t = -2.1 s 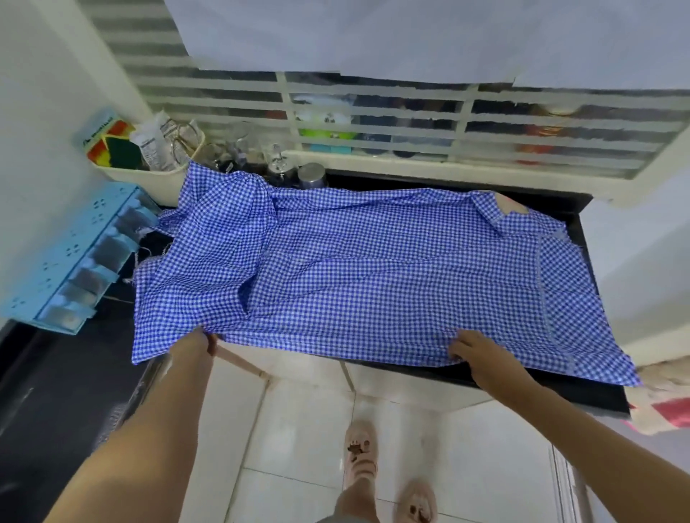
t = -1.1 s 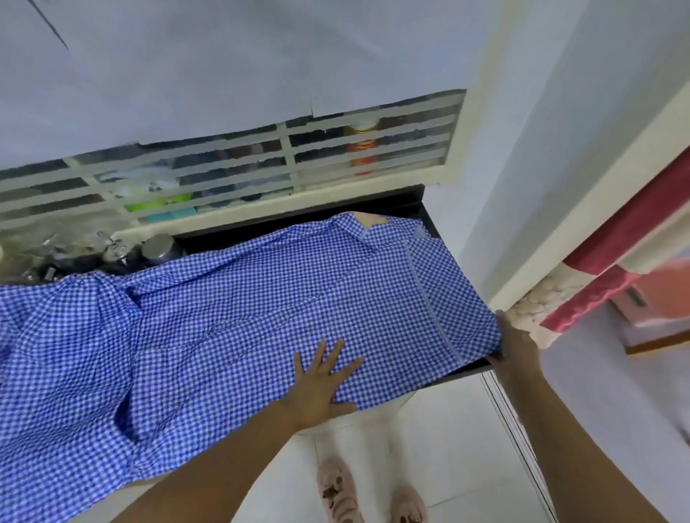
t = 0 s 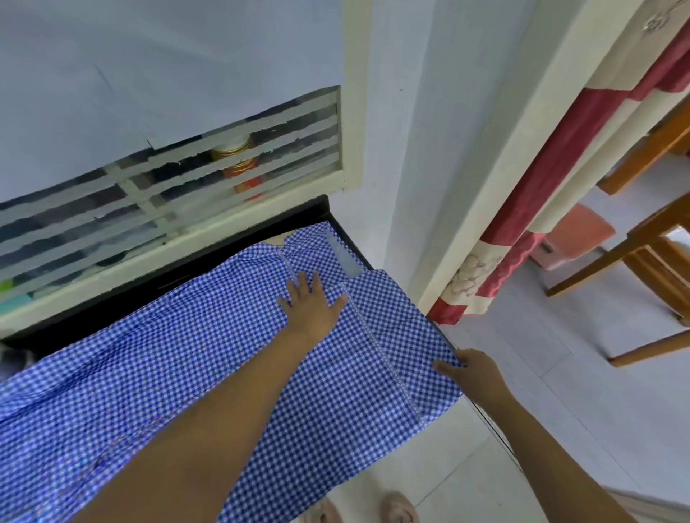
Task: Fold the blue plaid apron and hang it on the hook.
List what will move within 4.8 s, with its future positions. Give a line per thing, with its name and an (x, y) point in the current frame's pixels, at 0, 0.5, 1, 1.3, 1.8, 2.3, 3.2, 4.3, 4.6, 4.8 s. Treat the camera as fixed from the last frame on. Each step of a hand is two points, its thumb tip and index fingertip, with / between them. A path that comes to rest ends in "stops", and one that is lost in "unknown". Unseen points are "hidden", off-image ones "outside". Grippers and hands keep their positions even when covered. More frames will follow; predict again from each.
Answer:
blue plaid apron: (199, 367) (194, 384) (172, 392) (160, 401) (169, 407) (158, 422) (188, 423) (63, 519) outside outside
left hand: (342, 295)/(312, 273) (340, 343)/(340, 322) (326, 333)/(312, 303) (325, 354)/(310, 314) (299, 357)/(291, 332) (271, 388)/(223, 364) (284, 356)/(248, 319) outside outside outside
right hand: (431, 360)/(438, 369) (421, 357)/(436, 361) (346, 306)/(368, 306) (347, 297)/(357, 306) (363, 322)/(395, 290) (362, 305)/(378, 311) (374, 217)/(374, 233) outside outside outside

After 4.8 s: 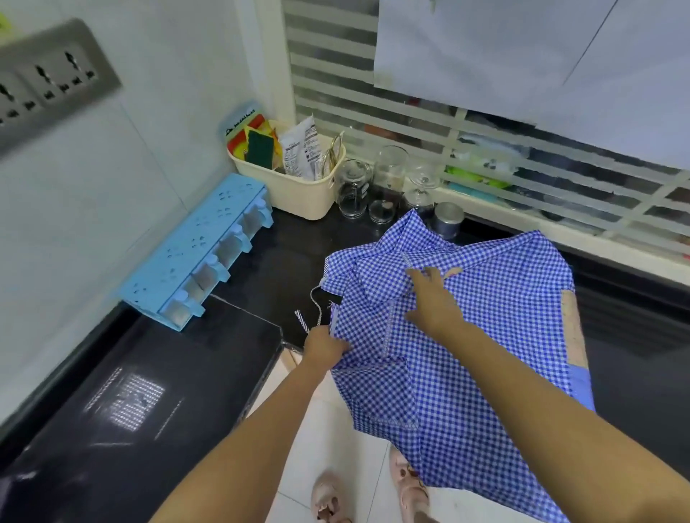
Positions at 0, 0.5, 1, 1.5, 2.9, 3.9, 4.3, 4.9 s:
blue plaid apron: (464, 361) (449, 324) (458, 317) (453, 350) (592, 429) (537, 368) (554, 361) (544, 368)
left hand: (348, 347)/(342, 346) (327, 352)/(328, 344) (336, 347)/(296, 368) (388, 359)/(360, 321) (511, 372)/(460, 359) (527, 319)/(522, 279) (546, 442)/(515, 377) (506, 511)/(510, 431)
right hand: (408, 313)/(406, 270) (392, 231)/(396, 220) (412, 325)/(405, 303) (507, 362)/(543, 347) outside (664, 448)/(673, 447) outside outside/(597, 452)

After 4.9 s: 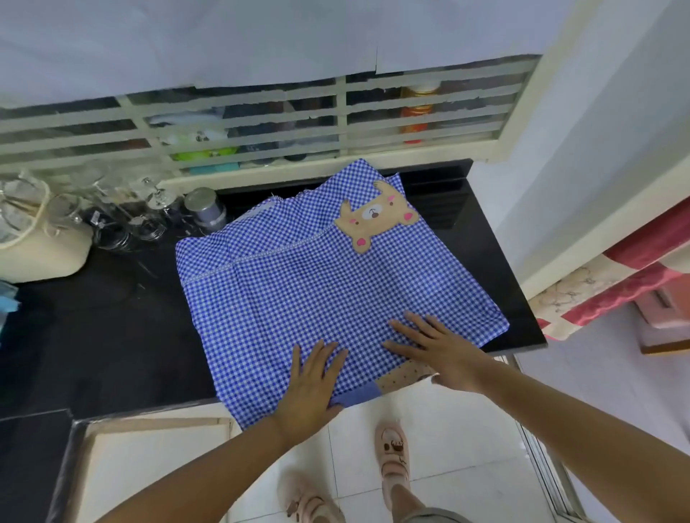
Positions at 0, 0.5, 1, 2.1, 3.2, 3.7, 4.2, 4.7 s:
blue plaid apron: (334, 297) (323, 297) (309, 299) (321, 314) (325, 292) (324, 290) (326, 293) (334, 294)
left hand: (345, 432)/(334, 363) (272, 439)/(290, 377) (354, 385)/(325, 337) (208, 347)/(215, 351) (201, 229)/(211, 267) (303, 280)/(290, 250) (258, 284)/(231, 265) (327, 348)/(316, 295)
right hand: (426, 386)/(386, 342) (376, 361)/(357, 348) (354, 347)/(355, 340) (421, 286)/(420, 288) (388, 224)/(395, 234) (349, 236)/(345, 209) (383, 246)/(391, 223) (399, 253)/(415, 268)

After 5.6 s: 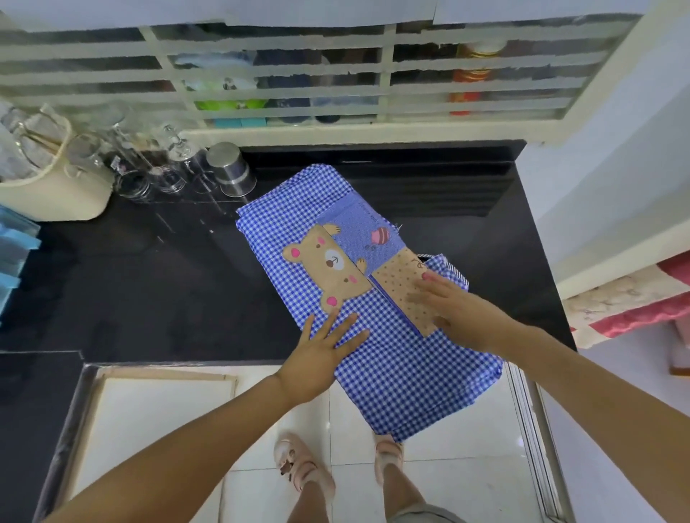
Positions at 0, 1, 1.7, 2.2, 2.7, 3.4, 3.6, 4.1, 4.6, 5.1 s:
blue plaid apron: (367, 297) (307, 275) (317, 277) (328, 283) (328, 281) (332, 274) (331, 281) (349, 281) (346, 294) (337, 288)
left hand: (336, 381)/(362, 328) (277, 296)/(287, 303) (264, 287)/(268, 292) (287, 295)/(274, 302) (293, 290)/(268, 303) (302, 297)/(262, 279) (304, 305)/(265, 263) (313, 339)/(309, 285) (301, 337)/(316, 314) (303, 292)/(307, 291)
right hand: (433, 317)/(408, 289) (377, 357)/(357, 298) (353, 253)/(348, 273) (386, 276)/(379, 302) (442, 299)/(435, 310) (321, 314)/(304, 288) (323, 297)/(329, 262) (358, 280)/(377, 250) (360, 325)/(354, 317) (392, 329)/(385, 306)

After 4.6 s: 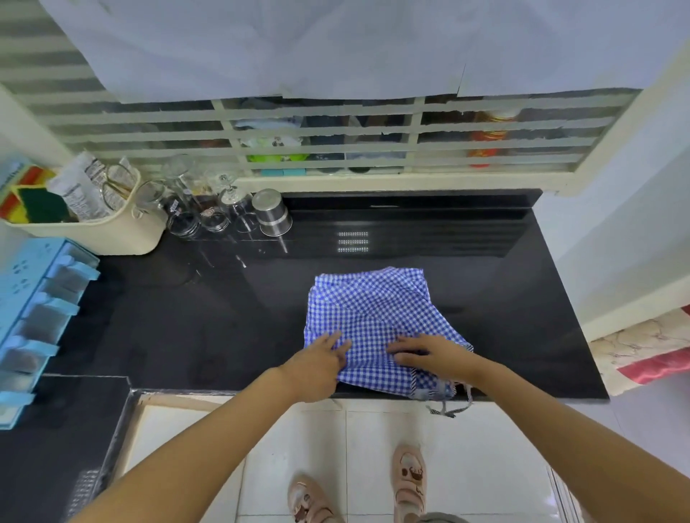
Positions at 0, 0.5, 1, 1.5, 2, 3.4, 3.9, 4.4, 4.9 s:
blue plaid apron: (377, 329) (370, 323) (373, 327) (388, 319) (403, 315) (348, 203) (368, 277) (376, 287) (376, 272)
left hand: (334, 370)/(347, 348) (338, 326)/(340, 326) (330, 303)/(317, 304) (382, 314)/(361, 278) (397, 307)/(370, 295) (330, 260)/(356, 227) (385, 321)/(399, 308) (396, 358)/(387, 301) (371, 289)/(366, 317)
right hand: (393, 360)/(385, 352) (424, 364)/(415, 342) (419, 308)/(415, 327) (427, 302)/(423, 319) (418, 306)/(417, 245) (384, 180)/(370, 130) (406, 331)/(381, 289) (408, 318)/(393, 304) (391, 289)/(404, 298)

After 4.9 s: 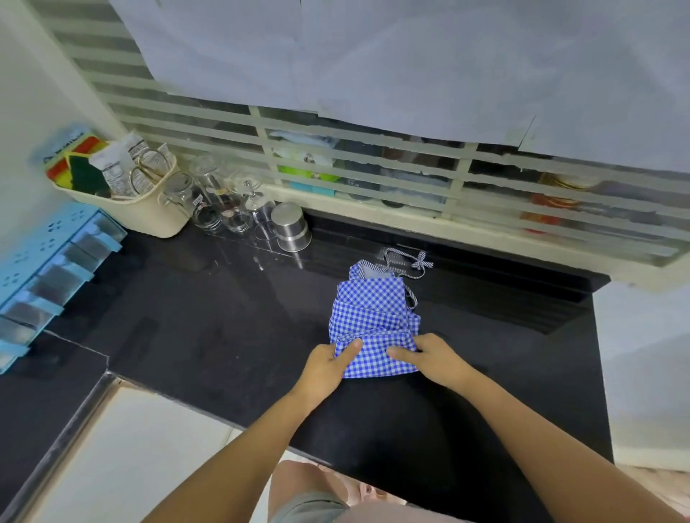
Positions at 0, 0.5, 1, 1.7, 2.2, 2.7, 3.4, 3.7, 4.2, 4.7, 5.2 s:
blue plaid apron: (373, 326) (374, 321) (375, 320) (379, 300) (383, 298) (382, 283) (365, 293) (370, 295) (374, 303) (366, 291) (401, 362)
left hand: (362, 344)/(348, 374) (361, 322)/(348, 334) (364, 322)/(353, 325) (360, 288)/(353, 295) (369, 316)/(377, 283) (386, 294)/(383, 289) (389, 294)/(384, 283) (396, 297)/(386, 279) (390, 290)/(384, 282) (383, 284)/(384, 273) (417, 382)/(445, 349)
right hand: (385, 351)/(397, 366) (394, 337)/(402, 315) (398, 364)/(380, 327) (402, 287)/(407, 301) (404, 279)/(405, 298) (403, 304)/(419, 275) (385, 307)/(390, 268) (384, 310)/(370, 287) (383, 288)/(394, 292) (458, 235)/(451, 258) (424, 245)/(384, 226)

